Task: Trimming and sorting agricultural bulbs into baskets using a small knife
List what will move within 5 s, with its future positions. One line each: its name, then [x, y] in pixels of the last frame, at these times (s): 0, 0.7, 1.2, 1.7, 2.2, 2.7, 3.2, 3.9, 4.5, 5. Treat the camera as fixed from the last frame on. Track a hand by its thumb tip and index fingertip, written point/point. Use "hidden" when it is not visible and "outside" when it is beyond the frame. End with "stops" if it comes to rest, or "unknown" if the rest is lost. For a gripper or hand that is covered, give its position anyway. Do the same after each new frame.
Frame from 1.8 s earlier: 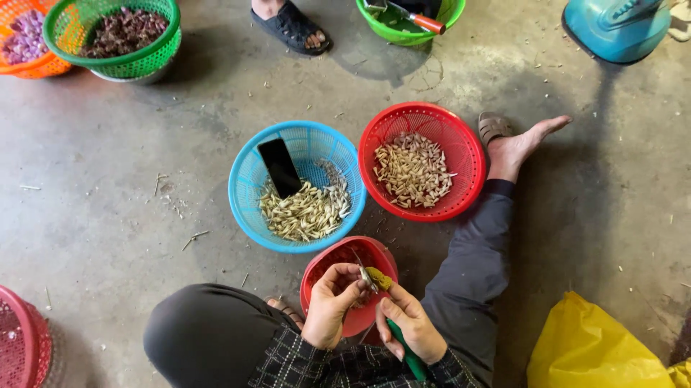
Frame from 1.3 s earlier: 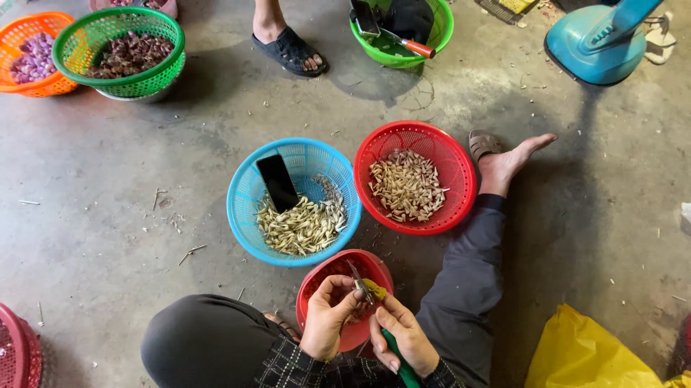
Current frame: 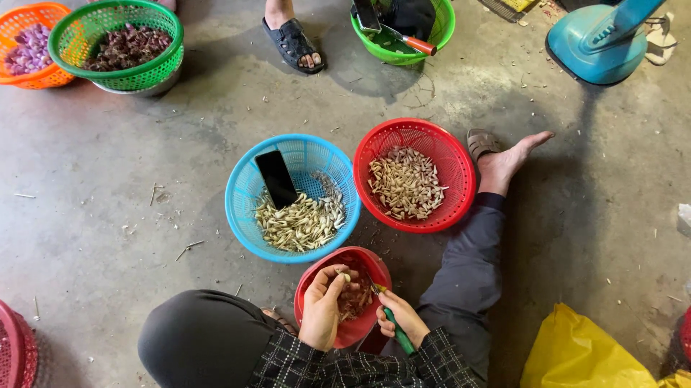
small knife with green handle: [387, 311] [386, 309] [386, 309] [385, 309] [386, 310] [385, 309] [477, 297] [469, 278] stops
left hand: [341, 278]/[346, 268] [348, 281]/[346, 281] [341, 277]/[346, 269] [344, 280]/[352, 267] [341, 279]/[348, 271] [337, 276]/[345, 272] [341, 281]/[347, 277] [344, 280]/[354, 274] [373, 237]/[369, 237] [327, 223]/[325, 218]
right hand: [382, 295]/[379, 298] [381, 294]/[379, 298] [381, 294]/[378, 297] [380, 294]/[377, 297] [388, 287]/[385, 292] [413, 273]/[407, 283] [550, 134]/[516, 122] [471, 266]/[457, 260] [467, 264]/[459, 268] [462, 269]/[459, 270]

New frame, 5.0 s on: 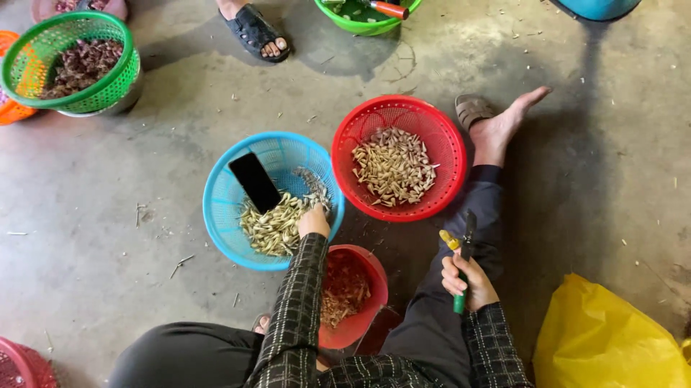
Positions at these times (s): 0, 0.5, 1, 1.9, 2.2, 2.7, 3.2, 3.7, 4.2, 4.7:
small knife with green handle: [464, 264] [405, 306] [352, 330] [357, 329] [373, 334] [356, 332] [358, 332] [357, 329] [405, 315] [376, 326]
small bunch of pale bulbs: [317, 205] [321, 218] [322, 299] [335, 312] [328, 298] [336, 303] [336, 306] [334, 308] [366, 219] [361, 279]
left hand: [321, 219]/[319, 215] [312, 218]/[315, 213] [320, 304]/[315, 293] [335, 331]/[337, 314] [332, 308]/[333, 292] [329, 303]/[328, 297] [332, 308]/[332, 304] [333, 311]/[330, 309] [363, 227]/[358, 224] [351, 249]/[354, 238]
right hand: [459, 256]/[456, 257] [399, 285]/[399, 262] [350, 316]/[336, 290] [355, 330]/[346, 301] [370, 318]/[361, 289] [354, 333]/[346, 298] [355, 335]/[349, 298] [355, 333]/[347, 300] [404, 297]/[399, 285] [378, 315]/[366, 290]

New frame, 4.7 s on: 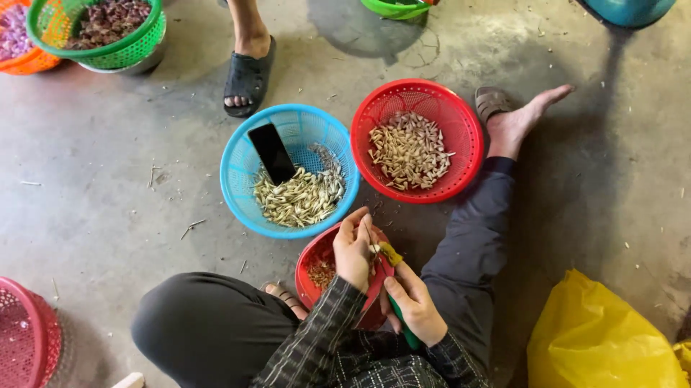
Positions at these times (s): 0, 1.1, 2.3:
small bunch of pale bulbs: [374, 249] [357, 266] [357, 266]
left hand: [366, 219]/[368, 210] [355, 274]/[354, 266] [356, 277]/[354, 264]
right hand: [391, 280]/[379, 258] [383, 293]/[368, 264] [376, 298]/[370, 260]

